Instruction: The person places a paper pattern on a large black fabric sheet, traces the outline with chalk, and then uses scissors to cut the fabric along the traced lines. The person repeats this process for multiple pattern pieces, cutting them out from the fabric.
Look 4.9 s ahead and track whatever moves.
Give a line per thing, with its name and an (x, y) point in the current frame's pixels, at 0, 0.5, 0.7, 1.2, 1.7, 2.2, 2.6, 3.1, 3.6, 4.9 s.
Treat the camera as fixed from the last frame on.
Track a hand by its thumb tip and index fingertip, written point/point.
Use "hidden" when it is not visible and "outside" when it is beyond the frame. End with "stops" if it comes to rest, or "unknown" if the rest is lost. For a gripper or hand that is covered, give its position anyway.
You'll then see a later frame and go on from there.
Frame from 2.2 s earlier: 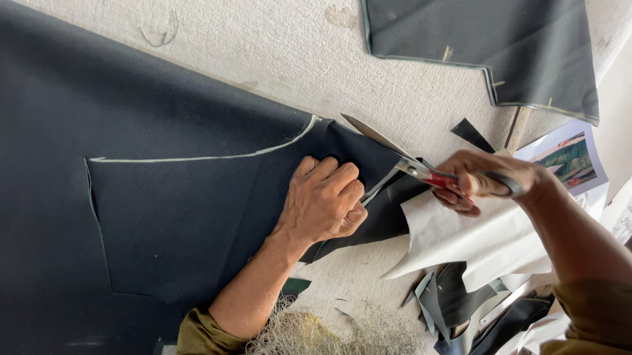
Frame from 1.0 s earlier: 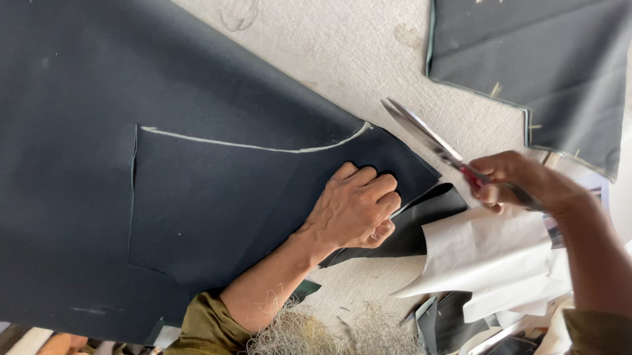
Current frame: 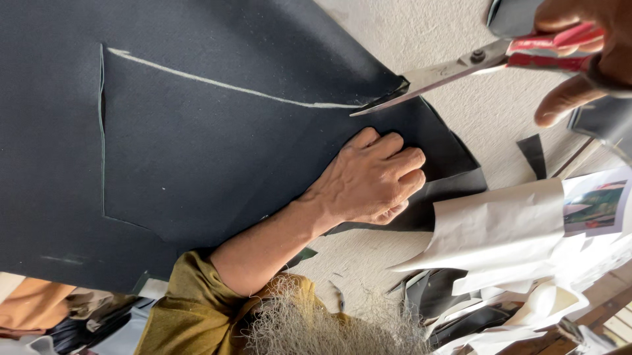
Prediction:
red-handled scissors: (486, 57) (495, 63) (500, 55) (507, 48) (492, 79) (489, 87) (464, 102) (437, 118) (412, 129) (320, 103)
black fabric pattern piece with chalked edge: (232, 158) (232, 158) (232, 158) (232, 158) (232, 158) (237, 162) (236, 163) (233, 164) (234, 155) (251, 148)
left hand: (407, 188)/(400, 186) (409, 190)/(406, 187) (409, 193)/(407, 187) (417, 187)/(403, 188) (421, 185)/(404, 186) (415, 201)/(393, 188) (414, 200)/(383, 193) (409, 187)/(379, 189) (429, 175)/(423, 160) (396, 145)/(400, 143)
right hand: (543, 122)/(535, 44) (531, 146)/(528, 74) (527, 147)/(524, 82) (527, 133)/(526, 82) (532, 127)/(532, 88) (518, 133)/(521, 103) (499, 155)/(519, 127) (455, 167)/(486, 139) (424, 177)/(460, 156) (346, 163)/(388, 141)

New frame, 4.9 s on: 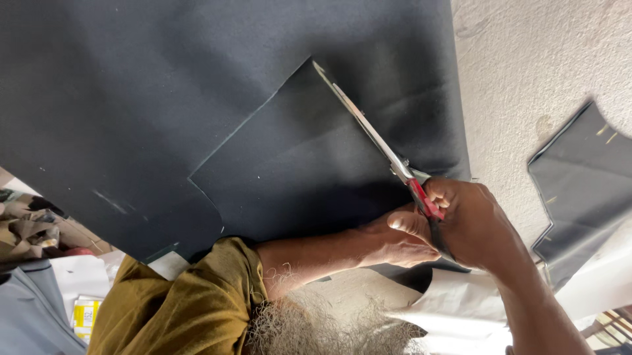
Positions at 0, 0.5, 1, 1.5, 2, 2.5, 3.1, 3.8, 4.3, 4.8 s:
red-handled scissors: (403, 172) (389, 152) (443, 223) (352, 309) (363, 323) (362, 333) stops
black fabric pattern piece with chalked edge: (311, 173) (312, 169) (315, 173) (340, 198) (340, 198) (350, 191) (352, 205) (375, 218) (329, 310) (300, 284)
left hand: (409, 216)/(415, 216) (417, 217)/(411, 222) (425, 230)/(413, 222) (393, 249)/(394, 236) (180, 158)/(188, 148) (227, 71)/(243, 41) (228, 94)/(246, 58) (221, 99)/(259, 60) (219, 101)/(254, 62) (219, 101)/(253, 64)
right hand: (399, 223)/(433, 219) (381, 204)/(429, 201) (418, 272)/(432, 267) (323, 317)/(326, 312) (346, 296)/(353, 292) (380, 213)/(380, 234) (386, 222)/(398, 226) (392, 242)/(394, 248) (300, 294)/(326, 276) (343, 235)/(363, 226)

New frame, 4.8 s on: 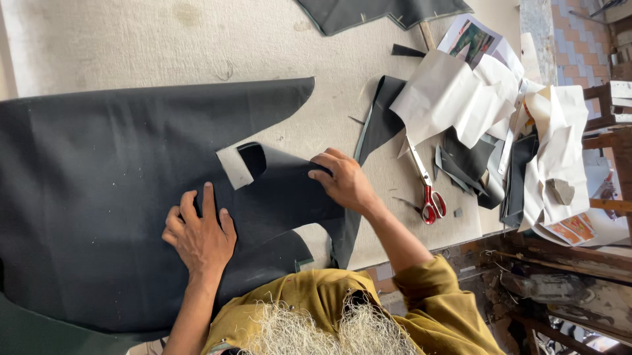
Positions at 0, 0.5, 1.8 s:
black fabric pattern piece with chalked edge: (281, 195) (397, 25) hidden
left hand: (223, 212)/(209, 187) (222, 214)/(209, 190) (222, 352)/(213, 347)
right hand: (312, 171)/(315, 157) (456, 11)/(468, 15) (355, 235)/(349, 229)

